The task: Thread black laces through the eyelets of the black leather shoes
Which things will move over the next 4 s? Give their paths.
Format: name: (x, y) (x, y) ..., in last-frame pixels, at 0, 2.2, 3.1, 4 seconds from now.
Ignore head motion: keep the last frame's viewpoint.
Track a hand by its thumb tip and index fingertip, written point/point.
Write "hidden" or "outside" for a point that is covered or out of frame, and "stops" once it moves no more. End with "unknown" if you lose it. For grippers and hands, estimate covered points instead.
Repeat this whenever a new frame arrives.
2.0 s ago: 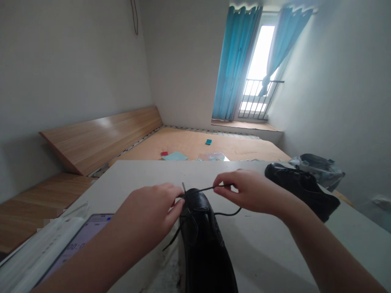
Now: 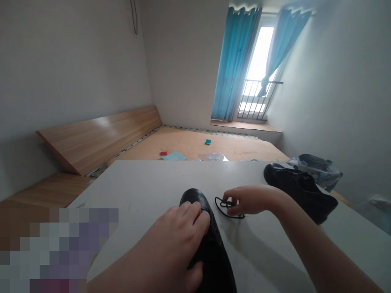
black leather shoe: (211, 243) (196, 233) (202, 256) (191, 269)
black shoelace: (229, 207) (230, 216) hidden hidden
black insole: hidden hidden (222, 218) (203, 227)
left hand: (196, 260)/(206, 237) (186, 229)/(203, 221) (198, 260)/(208, 234) (193, 231)/(182, 246)
right hand: (228, 210)/(224, 203) (199, 258)/(191, 252) (213, 216)/(212, 213) (231, 247)/(206, 266)

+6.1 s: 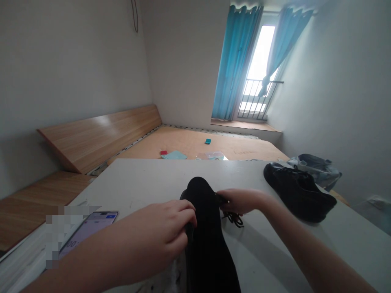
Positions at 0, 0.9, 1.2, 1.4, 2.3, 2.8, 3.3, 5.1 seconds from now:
black leather shoe: (194, 248) (201, 258) (203, 256) (203, 255) (188, 225) (150, 176) (137, 164) (137, 164)
black leather shoe: (299, 191) (299, 191) (299, 191) (299, 191) (299, 191) (299, 191) (299, 191) (187, 247)
black shoelace: (232, 215) (199, 214) hidden hidden hidden hidden hidden hidden
black insole: (209, 228) (209, 228) (209, 228) (209, 228) (180, 191) (145, 159) (131, 151) (131, 151)
left hand: (187, 229)/(198, 234) (194, 233)/(189, 230) (196, 216)/(190, 217) (189, 228)/(191, 236) (159, 197)/(166, 197) (169, 235)/(189, 204) (166, 239)/(183, 210) (182, 270)/(184, 227)
right hand: (219, 204)/(221, 202) (208, 223)/(207, 230) (211, 207)/(207, 216) (220, 195)/(213, 201) (202, 250)/(208, 208) (165, 189)/(174, 172) (164, 182)/(172, 163) unknown

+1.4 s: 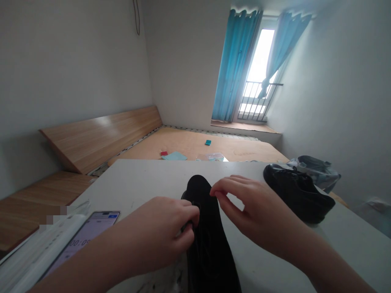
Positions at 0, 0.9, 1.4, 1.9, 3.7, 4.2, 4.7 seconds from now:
black leather shoe: (205, 251) (189, 222) (152, 176) (140, 165) stops
black leather shoe: (299, 191) (299, 191) (299, 191) (299, 191) (191, 243) (186, 246) (185, 241)
black shoelace: (294, 171) (294, 171) (294, 171) (294, 171) (294, 171) (189, 213) (187, 194)
black insole: (209, 228) (181, 191) (147, 160) (135, 152) stops
left hand: (190, 227)/(193, 234) (162, 196)/(168, 196) (171, 233)/(190, 203) (169, 237)/(184, 209) (184, 267)/(186, 225) (170, 231)/(174, 234) (180, 183)/(181, 196)
right hand: (221, 195)/(214, 200) (203, 248)/(209, 208) (167, 189)/(175, 173) (165, 183)/(173, 164) unknown

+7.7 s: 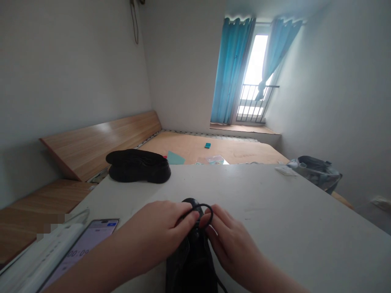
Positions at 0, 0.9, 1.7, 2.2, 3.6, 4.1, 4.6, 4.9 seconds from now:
black shoelace: (203, 215) (214, 197) (193, 226) (220, 219) (222, 220) (213, 210) (210, 198) (198, 223)
left hand: (197, 214)/(187, 234) (198, 198)/(188, 220) (194, 222)/(187, 230) (203, 218)/(191, 234) (192, 218)/(188, 230) (199, 218)/(199, 219) (180, 206)/(194, 193) (171, 226)/(169, 235)
right hand: (207, 227)/(201, 233) (237, 188)/(234, 217) (208, 217)/(210, 227) (217, 212)/(221, 210) (208, 222)/(202, 221) (215, 208)/(213, 216) (230, 196)/(228, 201) (213, 234)/(211, 231)

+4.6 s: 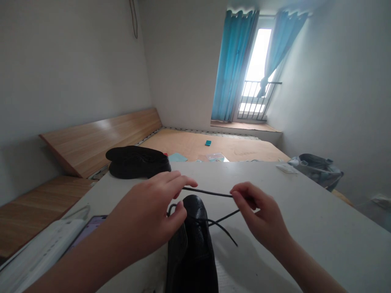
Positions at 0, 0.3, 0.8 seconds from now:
black shoelace: (211, 195) (199, 220) (211, 183)
left hand: (180, 203)/(195, 190) (171, 223)/(169, 232) (191, 185)/(185, 206)
right hand: (232, 194)/(229, 198) (214, 231)/(211, 228) (239, 185)/(244, 202)

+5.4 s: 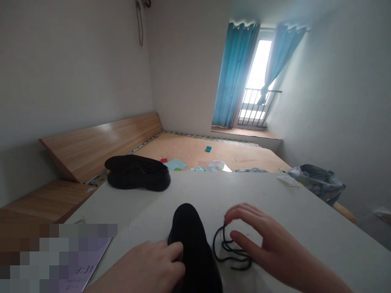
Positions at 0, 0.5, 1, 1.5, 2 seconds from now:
black leather shoe: (180, 269) (186, 286) outside outside (180, 292)
black shoelace: (231, 248) (227, 258) (265, 231) (182, 260) hidden
left hand: outside outside/(185, 287) outside/(186, 286) outside (184, 245)/(191, 231)
right hand: (228, 248)/(219, 230) (234, 267)/(230, 262) (234, 197)/(239, 219) (203, 286)/(193, 269) outside

